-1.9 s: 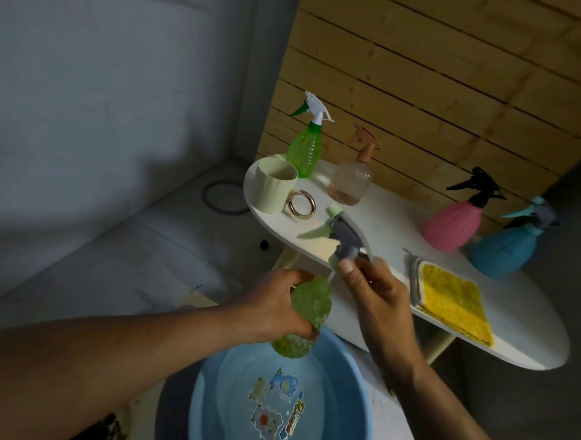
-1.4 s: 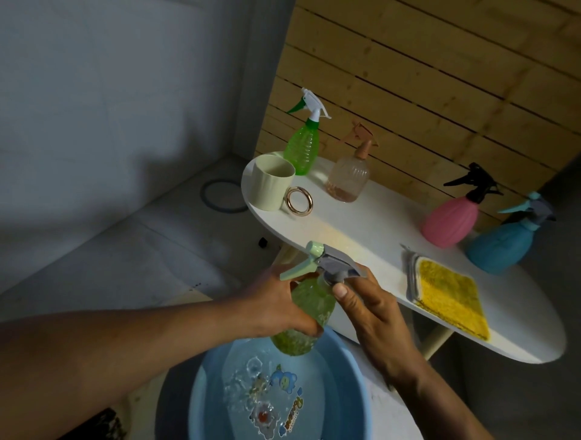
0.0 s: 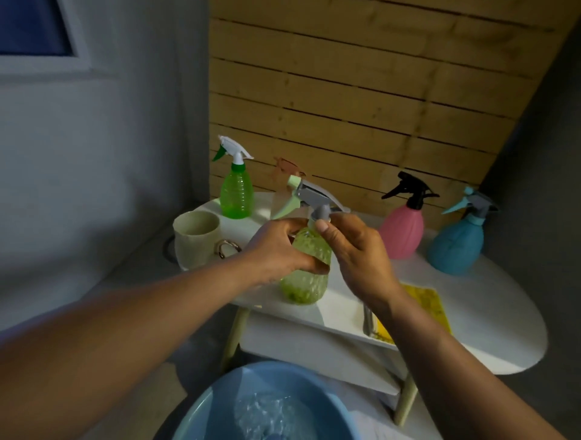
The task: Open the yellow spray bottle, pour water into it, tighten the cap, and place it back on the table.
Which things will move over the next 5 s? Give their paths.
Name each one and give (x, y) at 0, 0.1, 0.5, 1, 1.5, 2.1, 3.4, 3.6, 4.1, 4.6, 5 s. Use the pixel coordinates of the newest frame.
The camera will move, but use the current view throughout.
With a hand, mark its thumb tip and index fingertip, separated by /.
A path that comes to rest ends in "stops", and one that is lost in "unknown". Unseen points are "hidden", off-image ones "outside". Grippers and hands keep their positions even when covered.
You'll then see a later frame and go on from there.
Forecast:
yellow translucent spray bottle: (307, 266) (307, 268) (307, 268) (309, 266) (310, 269) (309, 270) (308, 272) (306, 272) (306, 272) (320, 256) (354, 209)
gray and pale green spray head: (314, 198) (316, 199) (316, 197) (316, 199) (314, 205) (315, 205) (316, 207) (315, 206) (314, 206) (331, 189) (364, 153)
left hand: (330, 270)/(320, 230) (330, 268)/(321, 230) (322, 282)/(315, 236) (330, 274)/(312, 226) (340, 272)/(327, 225) (320, 285)/(321, 239) (322, 284)/(321, 236) (319, 282)/(324, 234) (322, 283)/(320, 234) (336, 264)/(324, 235) (363, 231)/(354, 199)
right hand: (321, 220)/(314, 224) (320, 220)/(317, 228) (315, 222)/(317, 225) (319, 224)/(317, 231) (321, 226)/(316, 224) (315, 224)/(328, 213) (305, 228)/(322, 224) (303, 226)/(318, 223) (311, 227)/(315, 222) (320, 207)/(327, 217) (357, 168)/(366, 164)

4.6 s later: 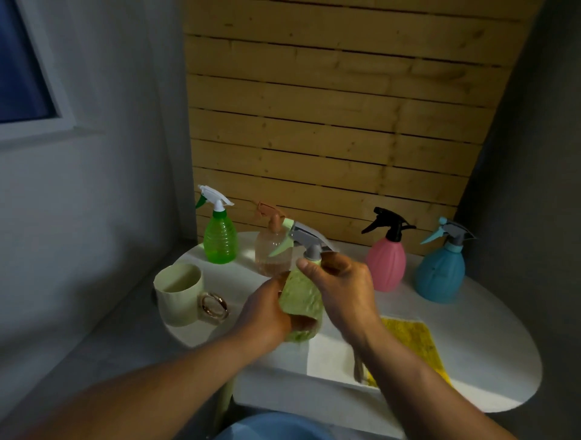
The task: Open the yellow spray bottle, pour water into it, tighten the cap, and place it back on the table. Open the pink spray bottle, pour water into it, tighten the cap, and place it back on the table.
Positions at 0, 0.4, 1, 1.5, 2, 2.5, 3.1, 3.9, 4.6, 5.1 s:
yellow translucent spray bottle: (302, 303) (333, 249) (332, 253) stops
gray and pale green spray head: (305, 238) (336, 196) (332, 203) stops
pink spray bottle: (386, 264) (386, 264) (386, 264) (386, 264) (387, 264) (356, 292) (268, 395) (260, 392) stops
black spray head: (389, 222) (389, 222) (389, 222) (389, 222) (391, 215) (363, 223) (291, 341) (305, 355) (309, 365) (306, 356)
left hand: (319, 310)/(306, 279) (345, 269)/(334, 237) (341, 267)/(333, 240) (342, 267)/(333, 239) (345, 276)/(328, 236) (337, 317)/(321, 246) outside/(268, 352) (224, 409)/(251, 361) (230, 357)/(265, 407) (226, 435)/(257, 374)
right hand: (296, 256)/(305, 264) (331, 210)/(341, 205) (331, 213)/(335, 206) (342, 196)/(354, 194) (388, 226)/(393, 220) (364, 235)/(359, 224) (290, 338)/(294, 325) (303, 363)/(305, 362) (295, 366)/(305, 327) (299, 361)/(306, 350)

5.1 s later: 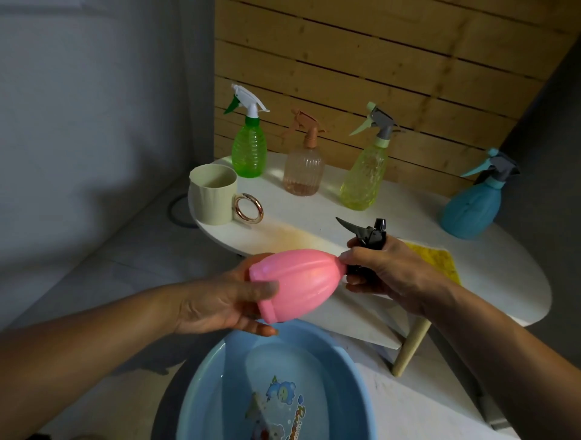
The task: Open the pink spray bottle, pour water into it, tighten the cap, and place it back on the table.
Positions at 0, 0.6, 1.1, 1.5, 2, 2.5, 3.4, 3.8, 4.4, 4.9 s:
pink spray bottle: (296, 285) (263, 284) (265, 289) (259, 287) (250, 306) (239, 340) (235, 377) (233, 381) (231, 372) (235, 366)
black spray head: (369, 239) (406, 235) (381, 245) (370, 262) stops
cream mug with gold ring handle: (213, 193) (213, 193) (213, 193) (213, 193) (225, 197) (270, 272) (306, 374) (310, 392) (297, 373) (287, 327)
left hand: (281, 301)/(294, 269) (253, 318)/(270, 274) (266, 336)/(267, 263) (256, 333)/(262, 259) (236, 346)/(256, 274) (234, 386)/(250, 313) (224, 419)/(245, 347) (219, 421)/(246, 353) (213, 410)/(243, 346) (220, 407)/(246, 340)
right hand: (338, 261)/(345, 252) (391, 239)/(391, 248) (375, 236)/(401, 235) (310, 194)/(311, 201) (253, 194)/(260, 213) (303, 254)/(322, 274) (319, 373)/(326, 383) (314, 397)/(317, 394) (311, 363)/(326, 372) (310, 310)/(324, 319)

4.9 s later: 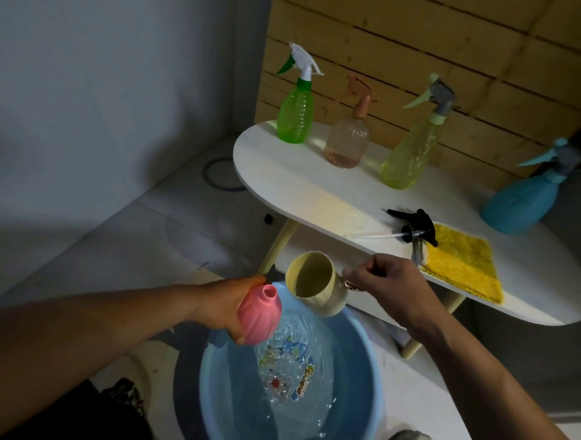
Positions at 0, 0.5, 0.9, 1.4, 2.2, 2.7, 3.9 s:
pink spray bottle: (260, 314) (268, 313) (269, 312) (272, 313) (274, 312) stops
cream mug with gold ring handle: (316, 284) (314, 277) (312, 276) (314, 273) (315, 269) (313, 267) (304, 255)
left hand: (245, 344)/(273, 292) (256, 345)/(283, 290) (257, 342)/(284, 286) (259, 341)/(287, 286) (263, 344)/(290, 287) (262, 345)/(292, 287) (268, 339)/(290, 284)
right hand: (342, 270)/(354, 281) (333, 260)/(349, 270) (329, 260)/(346, 267) (331, 256)/(346, 259) (327, 256)/(344, 257) (328, 260)/(342, 261) (316, 270)/(328, 272)

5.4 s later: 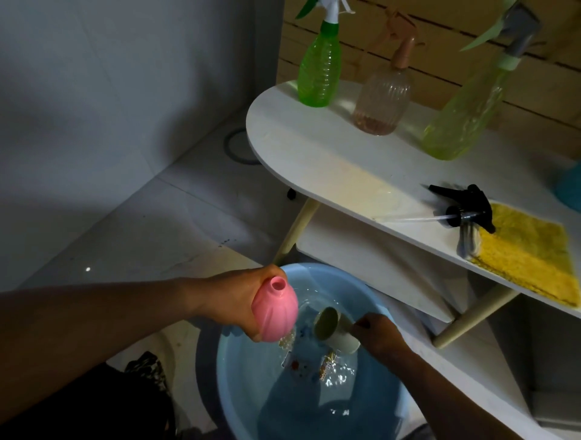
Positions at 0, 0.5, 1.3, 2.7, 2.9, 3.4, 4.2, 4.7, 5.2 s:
pink spray bottle: (275, 309) (273, 307) (287, 307) (291, 310) (291, 310) (291, 309) (292, 309) (294, 307) (289, 309)
cream mug with gold ring handle: (337, 331) (338, 296) (328, 277) (333, 270) (333, 269) (332, 268) (326, 264) (318, 257) (334, 267)
left hand: (260, 337)/(286, 288) (260, 337)/(289, 282) (275, 336)/(305, 274) (277, 343)/(308, 281) (277, 344)/(308, 283) (278, 345)/(309, 282) (282, 339)/(307, 277) (286, 336)/(309, 275) (280, 341)/(308, 282)
right hand: (349, 326)/(356, 333) (360, 286)/(375, 297) (353, 256)/(374, 265) (349, 249)/(373, 254) (350, 250)/(372, 253) (346, 252)/(369, 256) (342, 269)/(359, 265) (333, 268)/(352, 277) (344, 265)/(366, 266)

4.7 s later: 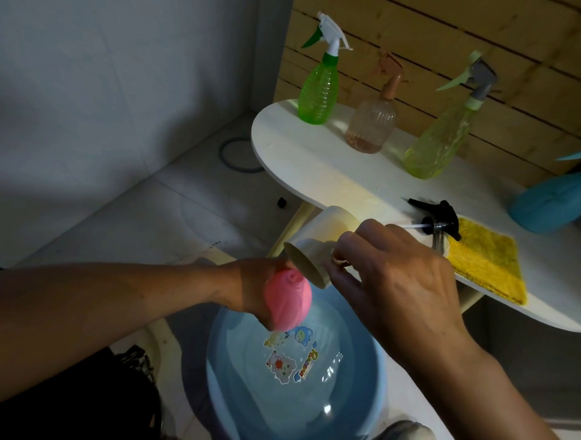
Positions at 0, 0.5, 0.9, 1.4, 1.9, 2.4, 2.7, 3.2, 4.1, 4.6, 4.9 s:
pink spray bottle: (288, 299) (283, 301) (277, 303) (275, 294) (269, 294) (272, 292) (277, 295) (282, 295) (284, 299) stops
cream mug with gold ring handle: (320, 245) (331, 257) (331, 307) (323, 344) (322, 331) (325, 287) (329, 273) (326, 269) (329, 264) (331, 262) (332, 259)
left hand: (279, 325)/(302, 272) (273, 330)/(302, 278) (266, 327)/(295, 276) (265, 317)/(287, 267) (260, 320)/(282, 271) (262, 320)/(283, 273) (265, 325)/(286, 276) (274, 326)/(295, 269) (275, 329)/(297, 270) (277, 328)/(299, 269) (279, 330)/(300, 275)
right hand: (333, 254)/(347, 262) (339, 256)/(358, 256) (344, 292)/(352, 299) (330, 346)/(332, 348) (330, 326)/(341, 334) (347, 283)/(359, 295) (356, 265)/(369, 277) (352, 256)/(366, 264) (348, 251)/(365, 259) (347, 249)/(365, 256) (347, 245)/(364, 254)

